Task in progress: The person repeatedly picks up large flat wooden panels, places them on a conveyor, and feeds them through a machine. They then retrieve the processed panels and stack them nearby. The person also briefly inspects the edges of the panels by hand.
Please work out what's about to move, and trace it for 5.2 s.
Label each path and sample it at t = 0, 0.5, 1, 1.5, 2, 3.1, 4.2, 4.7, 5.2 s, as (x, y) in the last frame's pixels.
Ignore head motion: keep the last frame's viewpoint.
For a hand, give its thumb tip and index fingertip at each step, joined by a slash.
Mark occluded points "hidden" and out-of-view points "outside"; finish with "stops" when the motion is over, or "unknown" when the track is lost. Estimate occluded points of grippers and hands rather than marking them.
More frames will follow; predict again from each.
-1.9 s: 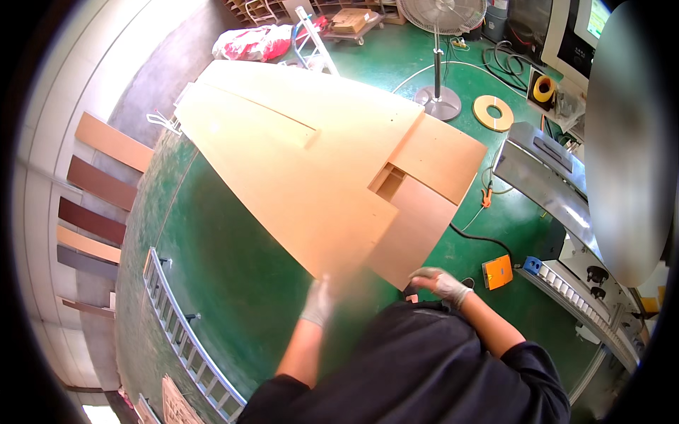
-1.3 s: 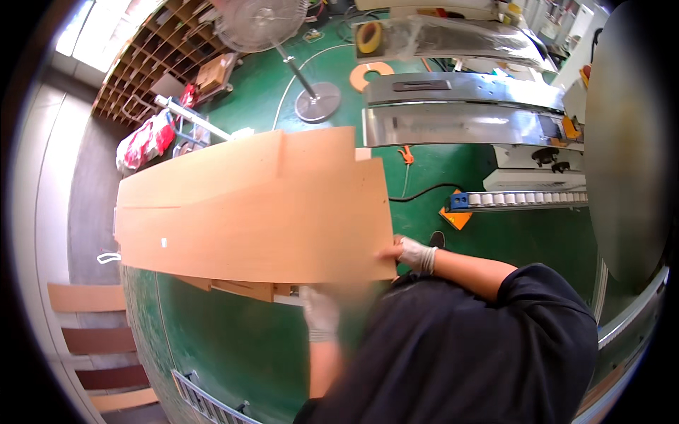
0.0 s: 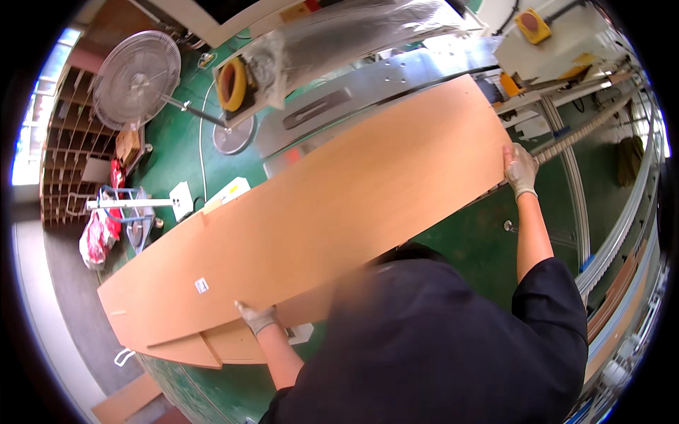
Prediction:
long narrow notched wooden panel: (313, 212) (313, 195) (322, 181) (389, 151) (458, 124) (471, 113) (479, 129) (455, 137) (492, 124)
left hand: (234, 295)/(242, 281) (227, 281)/(236, 265) (222, 279)/(232, 265) (224, 277)/(233, 272) (256, 265)/(266, 253) (343, 231)/(340, 222) (347, 224)/(335, 210) (297, 247)/(284, 231) (368, 220)/(355, 194)
right hand: (506, 145)/(510, 150) (510, 144)/(513, 147) (505, 150)/(512, 140) (481, 159)/(493, 140) (518, 140)/(523, 125) (522, 133)/(530, 122) (530, 125)/(537, 119) (509, 131)/(517, 124) (539, 118)/(544, 115)

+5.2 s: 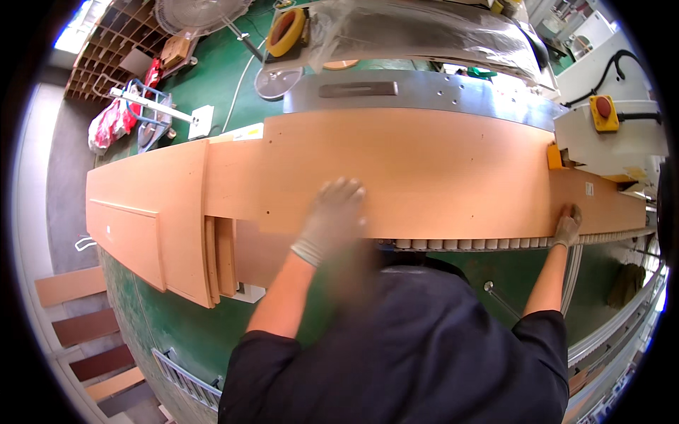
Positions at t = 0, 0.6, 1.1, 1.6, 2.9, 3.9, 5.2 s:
long narrow notched wooden panel: (520, 185) (553, 173) (582, 188) (590, 195) (626, 245) stops
medium grooved wooden panel: (122, 235) (122, 235) (122, 235) hidden hidden (128, 247) (165, 291)
left hand: (358, 219)/(357, 189) (377, 180)/(376, 143) (416, 149)/(421, 127) (418, 166)/(416, 141) (281, 210)/(283, 202) (163, 274)/(173, 278) (279, 307)/(292, 300)
right hand: (566, 204)/(571, 203) (543, 210)/(549, 208) (544, 206)/(555, 203) (535, 216)/(544, 211) (473, 203)/(476, 212) (416, 206)/(426, 204) (280, 275)/(281, 271)

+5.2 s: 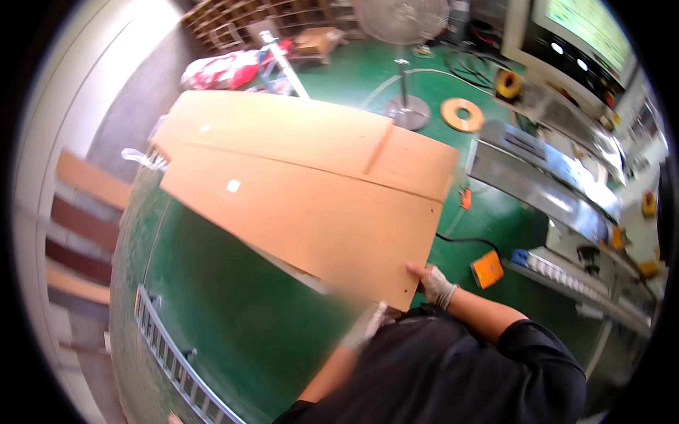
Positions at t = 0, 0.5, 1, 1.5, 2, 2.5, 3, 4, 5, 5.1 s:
medium grooved wooden panel: (297, 217) (476, 212) (529, 220) (556, 216) (559, 216) (596, 228) (600, 215) (582, 241) (616, 254) (619, 256)
left hand: (382, 300)/(392, 299) (298, 238)/(317, 232) (330, 231)/(338, 234) (350, 193)/(364, 196) (375, 196)/(384, 202) (435, 230)/(427, 250) (501, 240)/(492, 245) (520, 275)/(524, 255) (518, 264)/(520, 239) (523, 263)/(525, 238)
right hand: (407, 267)/(399, 267) (555, 246)/(546, 253) (578, 274)/(584, 275) (585, 284)/(587, 280) (565, 275)/(572, 266) (588, 289)/(591, 280) (601, 292)/(603, 290) (610, 296)/(611, 295) (607, 293)/(610, 289) (607, 292)/(611, 288)

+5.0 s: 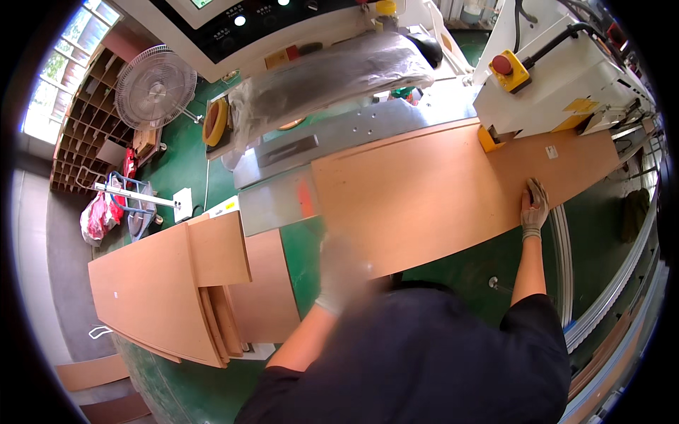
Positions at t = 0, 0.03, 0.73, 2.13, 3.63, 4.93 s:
medium grooved wooden panel: (483, 185) (490, 184) (523, 162) (583, 176) stops
wide grooved wooden panel: (146, 291) (146, 291) (146, 291) (152, 309) (177, 314) (267, 316)
left hand: (363, 264)/(350, 238) (366, 261)/(355, 234) (364, 215)/(352, 180) (216, 354)/(224, 354) (251, 386)/(253, 374) (230, 356)/(237, 341)
right hand: (526, 191)/(528, 182) (526, 189)/(528, 181) (492, 221)/(491, 216) (462, 202)/(467, 201) (345, 260)/(350, 251) (490, 277)/(493, 280)

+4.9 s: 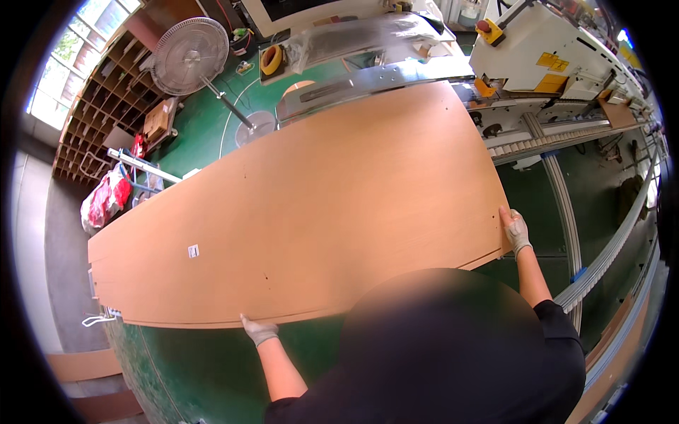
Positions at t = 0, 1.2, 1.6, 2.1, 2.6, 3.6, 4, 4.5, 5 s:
wide grooved wooden panel: (302, 217) (307, 201) (312, 190) (311, 192) (315, 192) (296, 192) (290, 187) (306, 201) (300, 211)
left hand: (238, 314)/(248, 298) (212, 286)/(221, 280) (209, 284)/(218, 278) (219, 287)/(215, 282) (237, 271)/(236, 266) (211, 282)/(208, 278) (206, 281)/(201, 276) (215, 289)/(224, 281) (220, 294)/(233, 286)
right hand: (501, 208)/(504, 217) (511, 340)/(504, 339) (505, 342)/(504, 347) (505, 336)/(503, 344) (501, 333)/(502, 342) (502, 341)/(501, 335) (501, 335)/(500, 337) (510, 338)/(510, 338) (519, 302)/(534, 298)

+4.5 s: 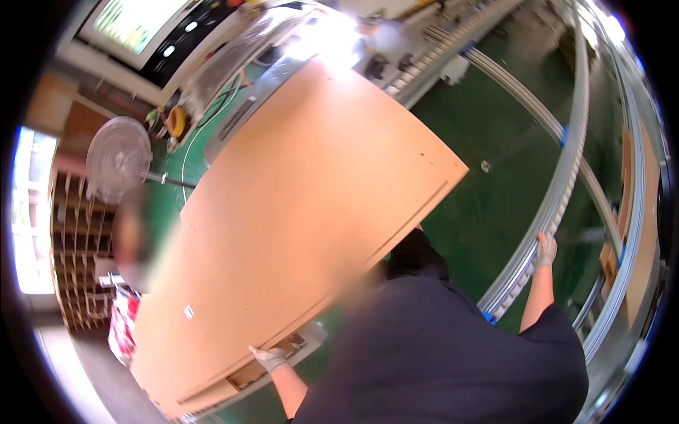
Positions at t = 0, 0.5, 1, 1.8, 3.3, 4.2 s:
wide grooved wooden panel: (281, 223) (279, 234) (281, 226) (303, 205) (336, 151) (317, 167)
left hand: (249, 345)/(253, 333) (254, 346)/(261, 333) (255, 350)/(262, 339) (260, 359)/(271, 348) (315, 301)/(318, 302) (383, 270)/(354, 234)
right hand: (539, 231)/(540, 231) (524, 193)/(535, 181) (445, 134)/(452, 149) (459, 116)/(470, 138) (487, 95)/(487, 90) (484, 100)/(481, 94)

